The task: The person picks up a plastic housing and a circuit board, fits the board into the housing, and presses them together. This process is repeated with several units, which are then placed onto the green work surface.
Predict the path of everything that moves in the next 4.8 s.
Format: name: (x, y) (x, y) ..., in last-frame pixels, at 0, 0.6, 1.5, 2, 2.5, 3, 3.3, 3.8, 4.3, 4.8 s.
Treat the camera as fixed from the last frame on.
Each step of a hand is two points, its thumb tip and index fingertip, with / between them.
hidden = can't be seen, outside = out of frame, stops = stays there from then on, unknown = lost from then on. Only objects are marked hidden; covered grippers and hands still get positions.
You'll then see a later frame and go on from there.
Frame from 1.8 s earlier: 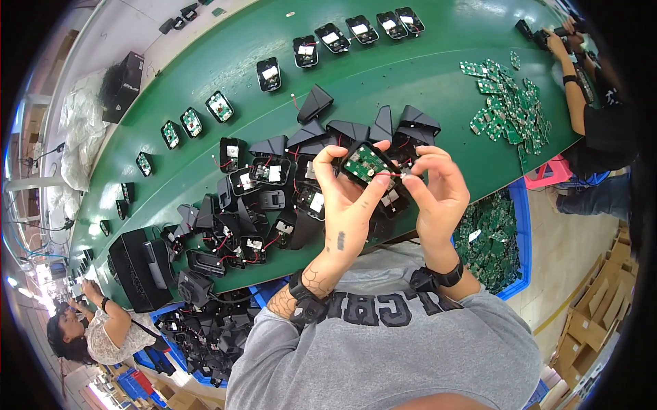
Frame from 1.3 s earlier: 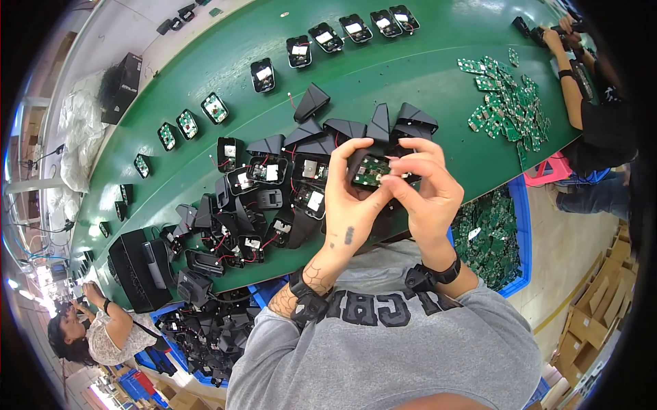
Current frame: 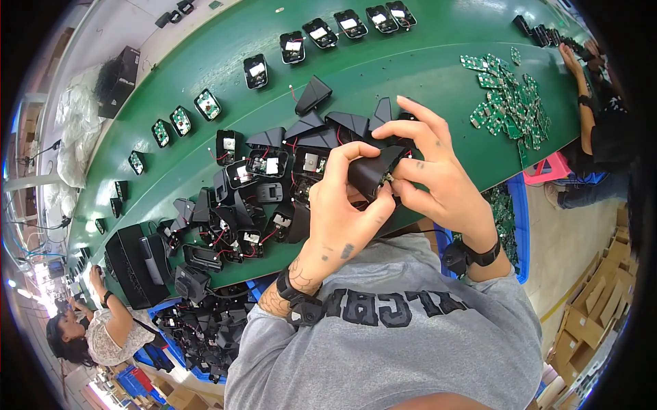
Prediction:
black plastic housing with green circuit board: (375, 170) (383, 165) (369, 189) (348, 164) (347, 157) (213, 107) (212, 96) (210, 98) (206, 100) (200, 105)
black plastic housing: (256, 72) (256, 72) (256, 72) (256, 72) (256, 72) (256, 72) (256, 72) (256, 72) (234, 69) (370, 165)
green circuit board: hidden hidden hidden hidden hidden hidden hidden hidden (488, 114) (451, 134)
left hand: (388, 188)/(370, 151) (390, 179)/(375, 145) (360, 192)/(357, 169) (346, 170)/(336, 149) (345, 163)/(334, 146) (224, 117)/(208, 85) (207, 100)/(207, 84) (236, 68)/(232, 65) (222, 65)/(225, 49) (339, 154)/(357, 128)
right hand: (404, 184)/(407, 180) (410, 175)/(408, 168) (382, 191)/(384, 180) (369, 194)/(358, 175) (367, 208)/(361, 174) (494, 108)/(507, 92) (463, 124)/(462, 109) (479, 108)/(487, 98) (485, 125)/(488, 108) (463, 139)/(461, 130)

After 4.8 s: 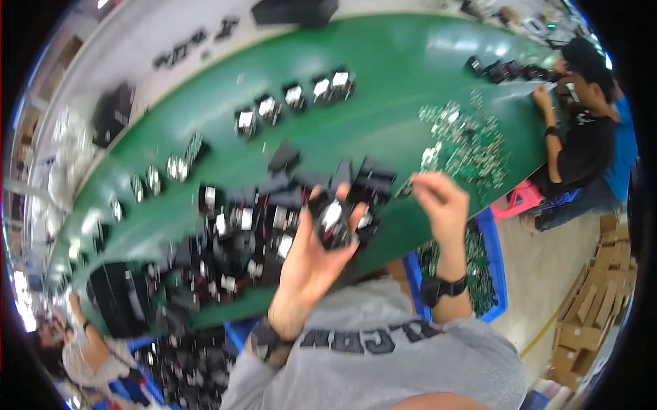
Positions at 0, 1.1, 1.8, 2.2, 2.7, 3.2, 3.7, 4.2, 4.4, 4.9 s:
black plastic housing: (332, 220) (339, 237) (346, 232) (352, 236) (337, 218) (331, 227) (331, 235) (334, 227) (341, 233) (339, 261)
green circuit board: (407, 187) (314, 250) (327, 241) (338, 240) (324, 227) (318, 234) (323, 247) (339, 234) (349, 247) (342, 270)
left hand: (301, 212)/(318, 188) (335, 230)/(332, 196) (365, 253)/(337, 197) (356, 249)/(339, 202) (353, 238)/(332, 194) (335, 235)/(317, 205) (340, 245)/(334, 210) (340, 238)/(332, 204) (345, 243)/(339, 212) (323, 251)/(344, 237)
right hand: (418, 190)/(416, 182) (356, 232)/(350, 215) (363, 213)/(360, 204) (351, 236)/(346, 202) (350, 237)/(353, 226) (359, 223)/(355, 226) (358, 242)/(362, 237) (357, 238)/(360, 222) (353, 236)/(362, 229) (355, 269)/(351, 263)

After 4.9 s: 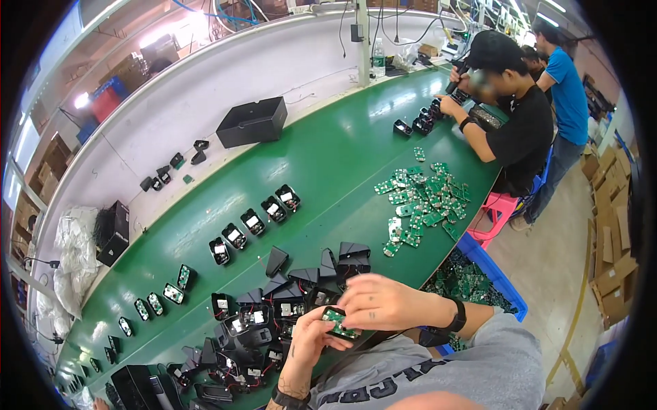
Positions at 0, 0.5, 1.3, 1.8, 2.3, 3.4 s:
black plastic housing: (340, 323) (323, 300) (281, 302) (253, 311) (338, 173) (324, 186)
green circuit board: (340, 323) (326, 302) (282, 304) (252, 311) (338, 171) (324, 184)
black plastic housing: (220, 251) (220, 251) (220, 251) (220, 251) (220, 251) (212, 265)
left hand: (328, 324)/(342, 310) (332, 308)/(314, 288) (270, 299)/(278, 288) (230, 313)/(243, 300) (225, 324)/(237, 307) (209, 259)/(206, 255)
right hand: (357, 328)/(351, 323) (335, 298)/(337, 292) (299, 313)/(289, 307) (269, 323)/(257, 312) (344, 175)/(348, 175) unknown

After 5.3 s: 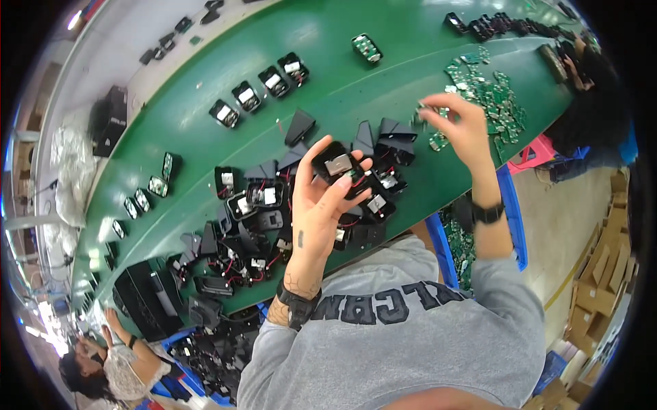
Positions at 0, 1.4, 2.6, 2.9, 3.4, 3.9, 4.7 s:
black plastic housing: (340, 169) (354, 183) (359, 190) (371, 200) (370, 198) (353, 186) (357, 198)
green circuit board: (420, 117) (387, 186) (376, 199) (372, 198) (371, 196) (359, 188) (364, 195)
left hand: (350, 178)/(330, 138) (362, 192)/(344, 152) (366, 195)/(346, 155) (384, 217)/(358, 158) (372, 206)/(366, 163) (362, 195)/(343, 159) (357, 209)/(340, 179)
right hand: (429, 113)/(428, 107) (387, 166)/(377, 158) (386, 186)/(380, 170) (378, 188)/(372, 171) (363, 203)/(361, 160) (362, 194)/(365, 186) (380, 203)/(383, 198)

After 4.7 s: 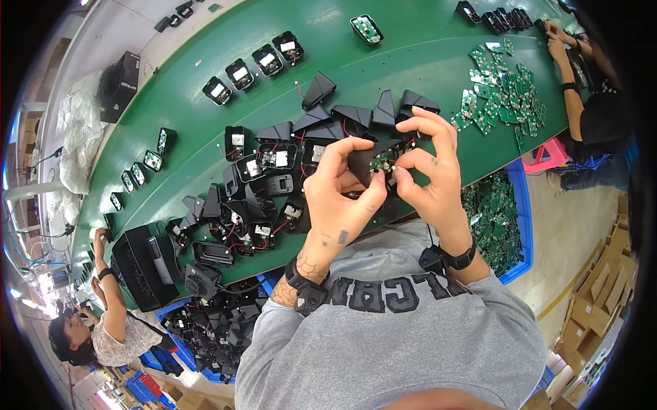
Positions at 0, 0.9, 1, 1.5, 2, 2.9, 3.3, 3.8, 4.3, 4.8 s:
black plastic housing: (378, 164) (379, 168) (383, 167) (388, 179) (394, 154) (335, 37) (311, 55) stops
green circuit board: (385, 162) (391, 168) (390, 165) (386, 179) (399, 153) (339, 35) (312, 55) stops
black plastic housing: (288, 47) (288, 47) (288, 47) (288, 47) (288, 47) (288, 47) (288, 47) (259, 44) (362, 143) (374, 173)
green circuit board: hidden hidden hidden hidden hidden (459, 102) (441, 108) (455, 92) (434, 178) (400, 190)
left hand: (377, 175)/(362, 142) (387, 180)/(371, 149) (386, 176)/(367, 145) (372, 174)/(384, 161) (387, 166)/(373, 136) (318, 52)/(317, 40) (245, 44)/(232, 44) (271, 50)/(263, 47) (334, 139)/(353, 118) (359, 172)/(363, 145)
right hand: (402, 171)/(406, 166) (394, 173)/(404, 164) (396, 174)/(405, 161) (418, 194)/(406, 190) (404, 161)/(411, 155) (467, 103)/(474, 103) (448, 111)/(456, 104) (463, 94)/(457, 84) (447, 162)/(450, 152) (412, 178)/(414, 165)

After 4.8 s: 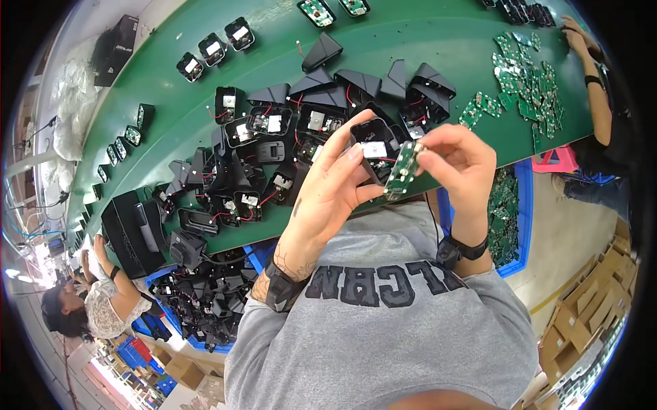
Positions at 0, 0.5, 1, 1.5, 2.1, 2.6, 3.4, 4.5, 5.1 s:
black plastic housing: (377, 149) (391, 164) (395, 166) (403, 168) (405, 164) (404, 136) (398, 160) stops
green circuit board: (403, 170) (393, 165) (397, 166) (403, 168) (403, 163) (400, 134) (394, 158) (403, 155) hidden
left hand: (359, 144)/(367, 114) (377, 156)/(382, 122) (395, 183)/(391, 120) (403, 195)/(389, 116) (396, 189)/(396, 116) (402, 163)/(374, 104) (394, 165)/(383, 125) (399, 168)/(385, 131) (400, 172)/(385, 139)
right hand: (419, 159)/(423, 144) (405, 145)/(403, 132) (389, 170)/(386, 132) (393, 172)/(390, 131) (390, 165)/(393, 127) (406, 180)/(406, 163) (426, 158)/(419, 152) (416, 173)/(426, 171) (417, 169)/(424, 169)

